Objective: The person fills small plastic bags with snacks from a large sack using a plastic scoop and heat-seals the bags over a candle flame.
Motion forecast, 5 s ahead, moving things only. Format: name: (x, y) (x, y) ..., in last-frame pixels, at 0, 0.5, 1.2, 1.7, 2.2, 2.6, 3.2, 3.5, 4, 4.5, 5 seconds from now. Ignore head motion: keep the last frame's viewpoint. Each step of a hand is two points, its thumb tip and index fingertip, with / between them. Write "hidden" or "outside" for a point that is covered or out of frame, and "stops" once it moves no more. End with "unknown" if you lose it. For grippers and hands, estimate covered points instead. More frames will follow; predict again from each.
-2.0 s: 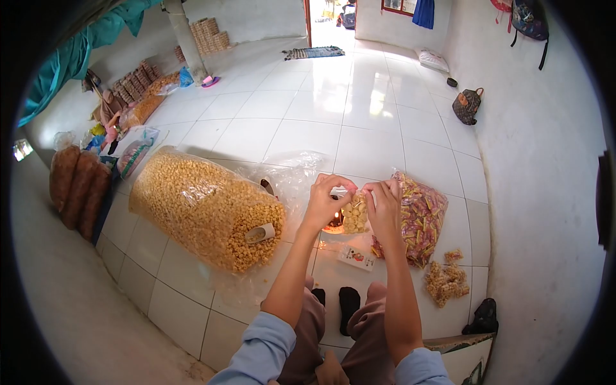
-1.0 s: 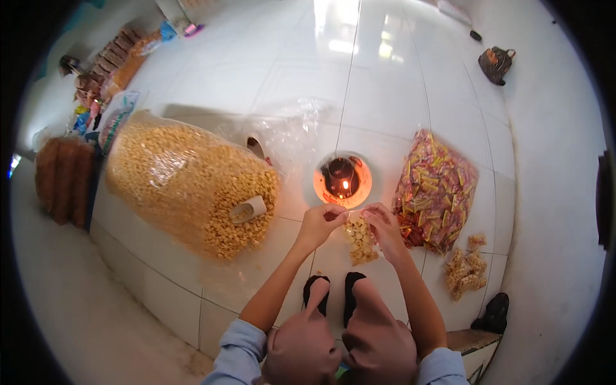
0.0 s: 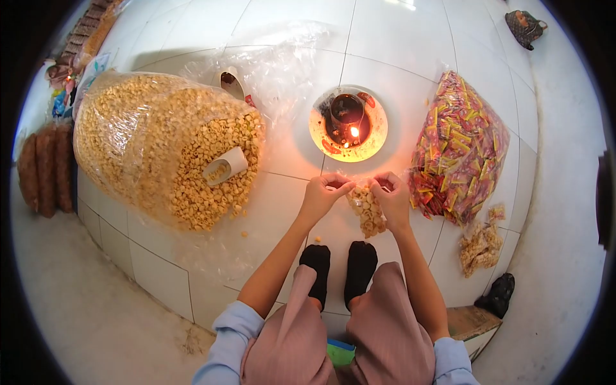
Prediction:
small clear plastic snack bag: (367, 208) (370, 181) (365, 172) (361, 168) (361, 163) (363, 162) (372, 182) (373, 181) (367, 180) (364, 176) (364, 165)
left hand: (352, 185)/(351, 183) (353, 158)/(350, 158) (341, 150)/(341, 151) (336, 150)/(338, 153) (337, 146)/(340, 152) (340, 142)/(342, 143) (354, 156)/(353, 158) (356, 155)/(355, 157) (349, 152)/(348, 153) (343, 154)/(344, 156) (339, 149)/(341, 150)
right hand: (371, 180)/(371, 181) (374, 152)/(373, 152) (363, 142)/(362, 143) (359, 143)/(356, 143) (360, 137)/(357, 139) (366, 136)/(363, 136) (376, 148)/(373, 150) (377, 147)/(373, 155) (371, 150)/(369, 152) (367, 146)/(366, 150) (367, 138)/(366, 139)

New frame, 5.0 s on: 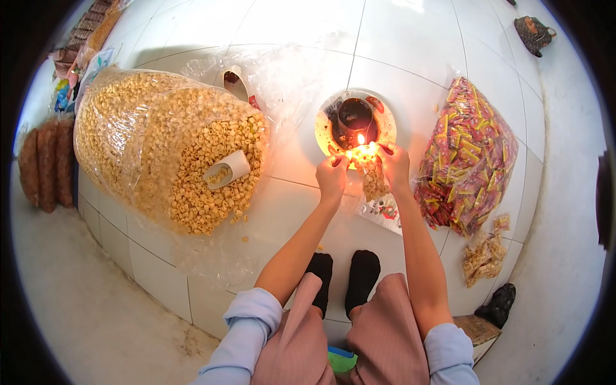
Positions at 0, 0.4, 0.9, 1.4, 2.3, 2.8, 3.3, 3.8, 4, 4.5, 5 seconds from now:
small clear plastic snack bag: (371, 173) (372, 170) (377, 170) (385, 172) (455, 277) hidden (526, 290) (495, 261) (501, 259) hidden hidden
small clear plastic snack bag: hidden hidden hidden hidden hidden hidden hidden hidden hidden (354, 216) (345, 192)
left hand: (345, 156)/(347, 157) (347, 151)/(348, 152) (352, 150)/(354, 151) (365, 155)/(363, 155) (448, 246)/(450, 234) unknown
right hand: (375, 145)/(374, 146) (376, 141)/(376, 142) (382, 140)/(383, 142) (393, 144)/(392, 145) (478, 246)/(482, 241) unknown

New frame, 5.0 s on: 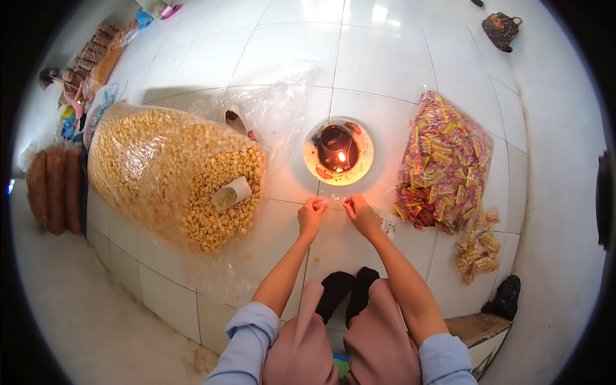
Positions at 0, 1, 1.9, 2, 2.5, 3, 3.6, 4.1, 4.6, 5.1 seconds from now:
small clear plastic snack bag: (333, 205) (382, 151) (400, 228) (408, 226) (376, 238) (363, 222) (304, 240) (203, 256) (184, 267) (164, 241)
left hand: (322, 203)/(319, 199) (344, 128)/(209, 60) (369, 209)/(366, 196) (370, 213)/(367, 200) (355, 240)/(368, 220) (319, 245)/(330, 192) (241, 238)/(227, 199) (172, 269)/(141, 210) (204, 264)/(172, 240) (176, 235)/(164, 231)
right hand: (344, 205)/(348, 203) (438, 129)/(429, 127) (433, 224)/(464, 208) (433, 226)/(464, 210) (407, 225)/(389, 198) (445, 235)/(435, 202) (396, 239)/(380, 211) (275, 257)/(264, 225) (181, 273)/(173, 253) (158, 218)/(152, 210)

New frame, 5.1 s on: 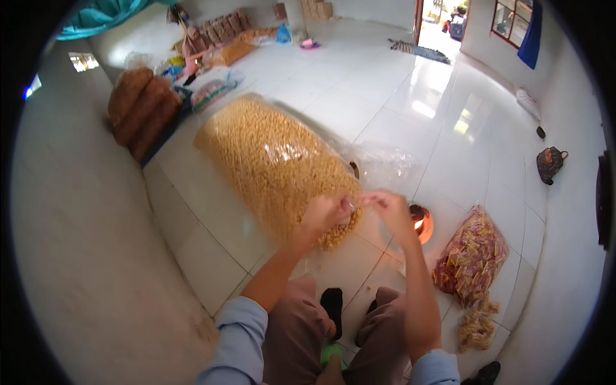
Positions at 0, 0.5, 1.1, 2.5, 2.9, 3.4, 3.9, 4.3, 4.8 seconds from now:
small clear plastic snack bag: (350, 204) (307, 227) (310, 226) (326, 210) (330, 211) (334, 211) stops
white plastic scoop: (333, 213) (328, 212) (338, 208) (329, 185) stops
left hand: (349, 206)/(345, 200) (318, 224)/(310, 222) (321, 228)/(309, 223) (331, 218)/(323, 206) (331, 218)/(327, 204) (334, 220)/(331, 207) (345, 225)/(342, 204) (338, 223)/(335, 204) (324, 220)/(319, 193)
right hand: (374, 190)/(370, 185) (336, 223)/(339, 200) (348, 219)/(343, 203) (336, 201)/(330, 200) (335, 202)/(329, 204) (338, 206)/(334, 205) (349, 208)/(342, 208) (346, 211)/(342, 208) (349, 208)/(347, 205)

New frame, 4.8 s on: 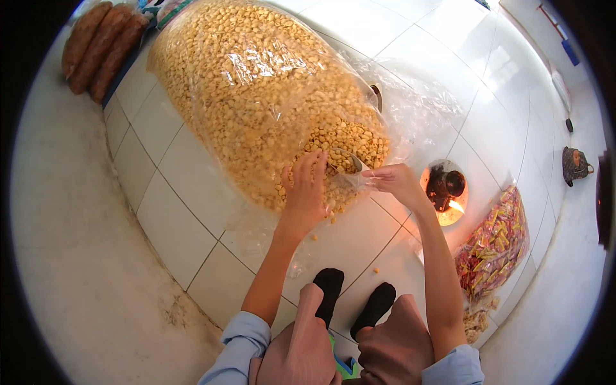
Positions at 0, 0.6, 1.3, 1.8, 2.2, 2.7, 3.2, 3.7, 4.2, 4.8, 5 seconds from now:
small clear plastic snack bag: (350, 184) (341, 187) (333, 181) (324, 179) (326, 175) (325, 175) (326, 174) (308, 170) (308, 174) (315, 166) (316, 164)
white plastic scoop: (350, 164) (350, 164) (350, 164) (350, 168) (356, 158) (348, 163) (330, 162) (367, 152) (344, 172) (336, 146) (333, 144)
left hand: (326, 197)/(322, 154) (347, 193)/(344, 174) (337, 188)/(332, 179) (331, 185)/(318, 175) (336, 183)/(320, 164) (334, 183)/(323, 159) (337, 182)/(325, 158) (324, 171)/(305, 155) (324, 174)/(303, 156) (329, 169)/(308, 145) (330, 170)/(308, 144)
right hand: (370, 180)/(365, 172) (347, 188)/(343, 180) (348, 173)/(345, 167) (348, 182)/(360, 156) (387, 179)/(384, 140) (384, 181)/(373, 145) (376, 172)/(354, 143) (388, 165)/(384, 137) (351, 187)/(353, 160) (370, 162)/(354, 123) (370, 158)/(348, 124)

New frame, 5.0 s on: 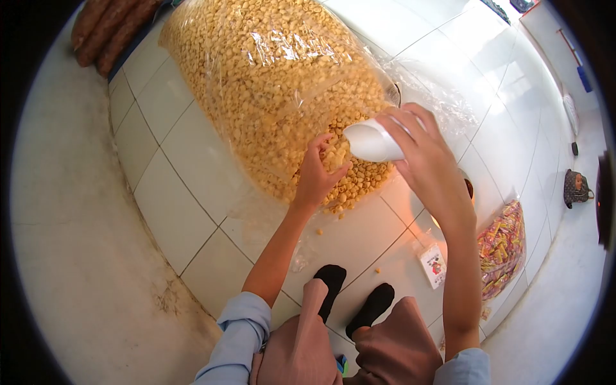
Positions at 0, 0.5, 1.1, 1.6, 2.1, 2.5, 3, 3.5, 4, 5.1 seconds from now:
small clear plastic snack bag: (335, 157) (328, 157) (401, 152) hidden (554, 347) hidden (560, 339) (540, 356) (539, 339) (525, 304)
white plastic scoop: (375, 141) (354, 163) stops
left hand: (349, 165)/(329, 135) (347, 166)/(325, 136) (414, 170)/(396, 113) unknown
right hand: (400, 159)/(384, 121) (359, 178)/(365, 153) (431, 159)/(438, 149) unknown

